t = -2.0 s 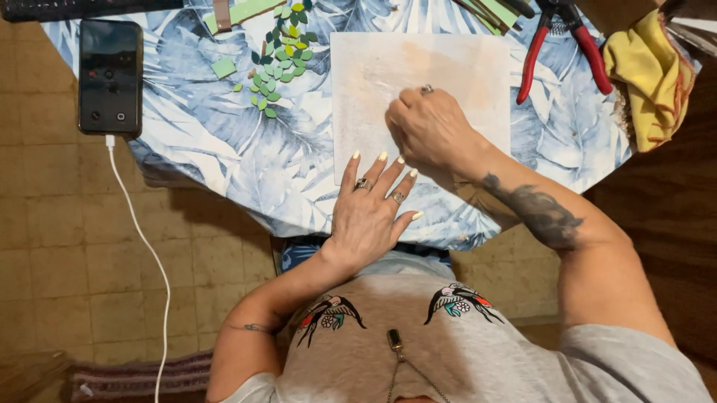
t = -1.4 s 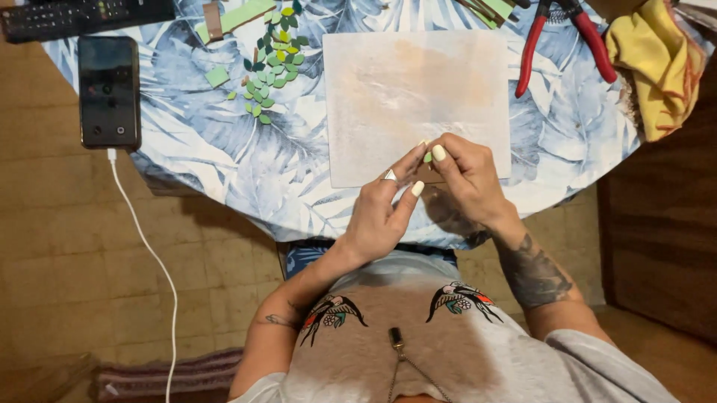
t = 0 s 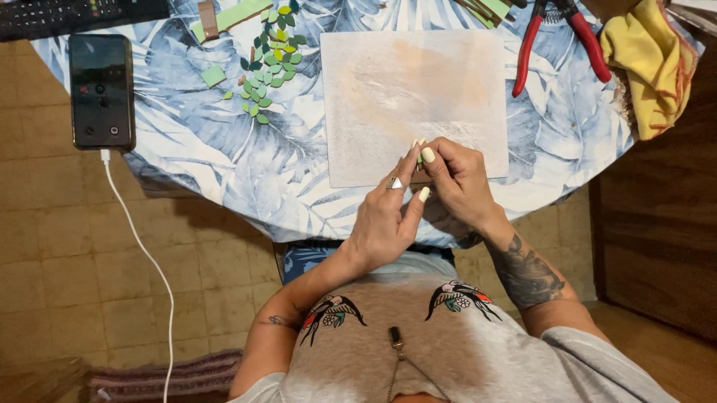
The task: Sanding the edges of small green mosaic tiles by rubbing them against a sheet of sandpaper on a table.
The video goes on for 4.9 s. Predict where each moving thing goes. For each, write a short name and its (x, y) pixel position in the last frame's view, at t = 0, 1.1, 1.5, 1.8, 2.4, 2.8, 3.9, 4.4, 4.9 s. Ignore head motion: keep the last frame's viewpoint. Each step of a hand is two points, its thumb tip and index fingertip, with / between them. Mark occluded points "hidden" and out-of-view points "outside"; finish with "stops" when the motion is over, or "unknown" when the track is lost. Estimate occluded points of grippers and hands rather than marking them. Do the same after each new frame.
left hand: (422, 193)/(416, 147) (416, 216)/(406, 166) (424, 216)/(405, 166) (412, 181)/(421, 140) (405, 172)/(418, 134) (403, 169)/(412, 132) (401, 161)/(411, 154) (406, 175)/(412, 151) (412, 176)/(414, 153)
right hand: (423, 148)/(418, 166) (358, 66)/(369, 68) (486, 160)/(487, 157) (427, 155)/(421, 165) (418, 142)/(412, 160) (423, 142)/(411, 162) (412, 156)/(412, 185) (418, 158)/(419, 190) (418, 157)/(417, 185)

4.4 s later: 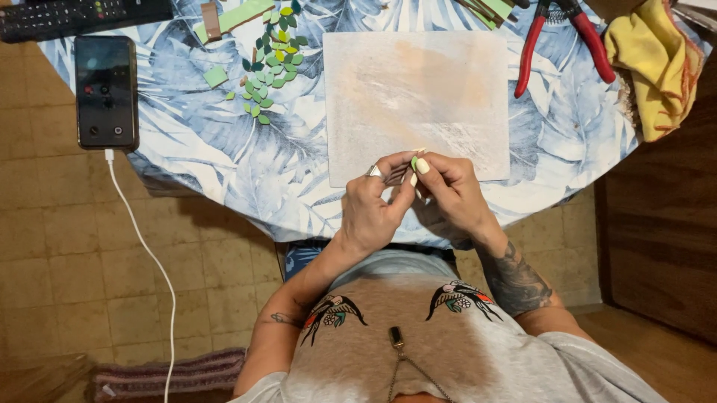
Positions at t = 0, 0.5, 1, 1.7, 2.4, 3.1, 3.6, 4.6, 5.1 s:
light green leaf-shaped tile: (414, 163) (415, 168) hidden hidden (413, 156) (411, 161) (387, 167) (286, 146) (242, 137)
left hand: (406, 178)/(411, 155) (412, 179)/(414, 157) (414, 216)/(408, 178) (407, 215)/(405, 179) (405, 176)/(416, 140) (408, 179)/(412, 147) (385, 172)/(382, 166) (249, 131)/(259, 117) (305, 134)/(311, 133)
right hand: (418, 162)/(419, 193) (418, 160)/(417, 188) (432, 158)/(442, 160) (474, 175)/(471, 166) (417, 149)/(409, 169) (422, 156)/(411, 174) (405, 156)/(390, 165) (403, 160)/(400, 161) (401, 166)/(392, 161)

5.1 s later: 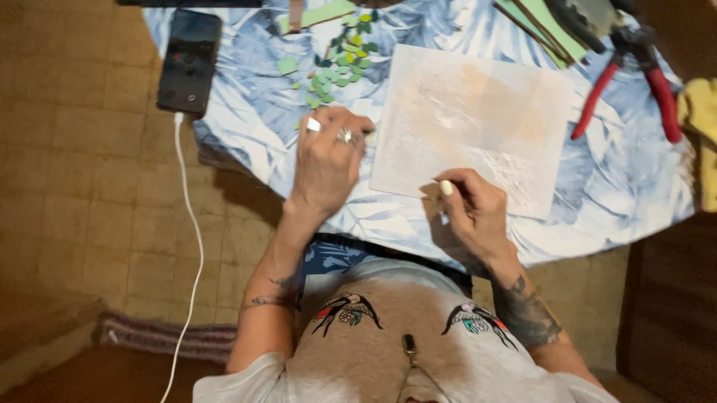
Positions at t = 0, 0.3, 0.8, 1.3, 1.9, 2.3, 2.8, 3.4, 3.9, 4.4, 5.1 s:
medium green leaf-shaped tile: hidden (442, 178) (454, 186) (451, 188) hidden hidden hidden hidden hidden (480, 171) (461, 174)
left hand: (362, 135)/(367, 135) (446, 178)/(447, 171) (460, 198)/(457, 177) (453, 193)/(456, 178) (452, 231)/(454, 196) (452, 244)/(456, 192) (457, 250)/(456, 195) (456, 258)/(454, 196) (453, 256)/(453, 196) (454, 204)/(461, 165) (464, 182)/(476, 161)
right hand: (447, 184)/(438, 177) (455, 178)/(440, 186) (463, 182)/(455, 189) (459, 185)/(446, 194) (486, 194)/(495, 191) (421, 98)/(430, 105) (460, 173)/(472, 175) (491, 203)/(503, 202) (458, 177)/(466, 178) (490, 170)/(478, 173) (474, 167)/(467, 177)

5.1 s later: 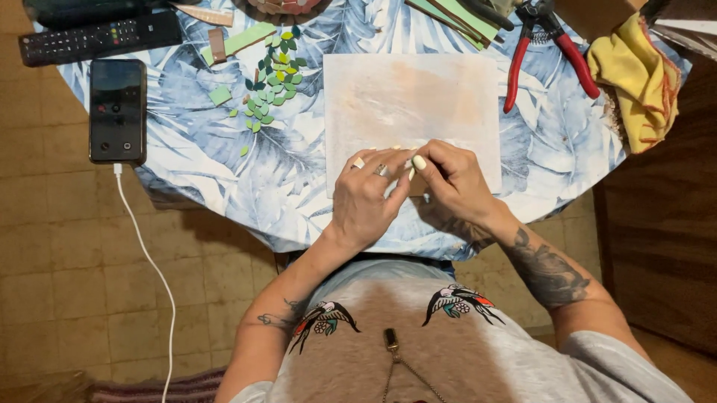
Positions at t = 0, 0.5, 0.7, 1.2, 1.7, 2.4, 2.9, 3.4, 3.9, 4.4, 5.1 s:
left hand: (409, 171)/(415, 150) (401, 224)/(397, 185) (400, 230)/(398, 184) (402, 233)/(394, 188) (400, 185)/(407, 163) (404, 232)/(397, 189) (403, 241)/(395, 189) (402, 247)/(394, 191) (399, 221)/(391, 178) (402, 187)/(400, 164) (401, 207)/(393, 181)
right hand: (415, 156)/(412, 166) (379, 141)/(388, 141) (344, 94)/(358, 99) (456, 164)/(448, 152) (409, 171)/(408, 182) (412, 179)/(420, 176) (417, 185)/(418, 178) (336, 130)/(343, 125) (451, 177)/(448, 172) (408, 172)/(414, 185) (422, 185)/(431, 182)

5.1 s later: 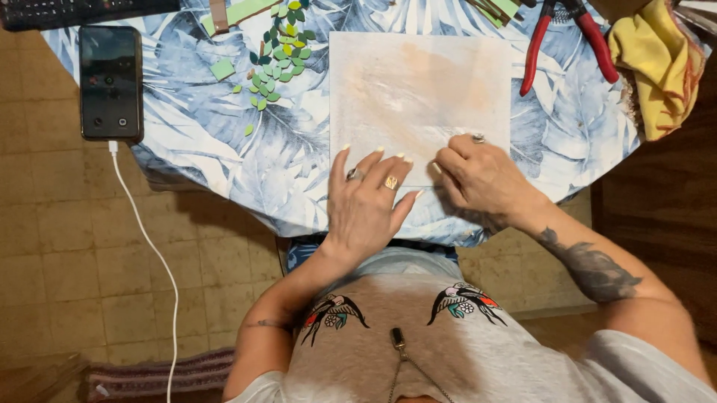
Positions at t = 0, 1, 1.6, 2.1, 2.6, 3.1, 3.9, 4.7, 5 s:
left hand: (417, 191)/(409, 165) (424, 185)/(428, 148) (430, 174)/(433, 150) (425, 171)/(428, 151) (414, 219)/(404, 176) (414, 221)/(402, 177) (414, 223)/(402, 177) (420, 211)/(405, 174) (417, 174)/(424, 142)
right hand: (437, 169)/(446, 167) (456, 162)/(456, 161) (439, 146)/(432, 160) (428, 159)/(422, 173) (422, 159)/(433, 159) (444, 166)/(450, 163) (460, 173)/(464, 171) (486, 152)/(493, 149) (428, 157)/(426, 176)

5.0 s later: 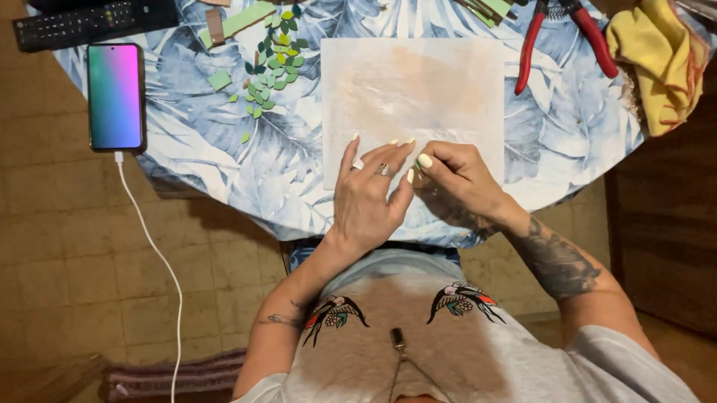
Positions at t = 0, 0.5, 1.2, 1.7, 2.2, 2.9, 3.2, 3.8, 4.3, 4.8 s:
medium green leaf-shaped tile: (418, 165) (417, 162) hidden hidden hidden hidden hidden (439, 157) hidden hidden
left hand: (407, 176)/(412, 144) (414, 175)/(420, 151) (409, 230)/(407, 183) (418, 235)/(407, 183) stops
right hand: (418, 159)/(417, 178) (419, 158)/(416, 173) (350, 92)/(362, 101) (437, 167)/(437, 160) (440, 171)/(441, 165) (439, 183)/(441, 172) (479, 154)/(484, 154) (442, 156)/(447, 168) (355, 85)/(368, 88) (476, 177)/(477, 174)

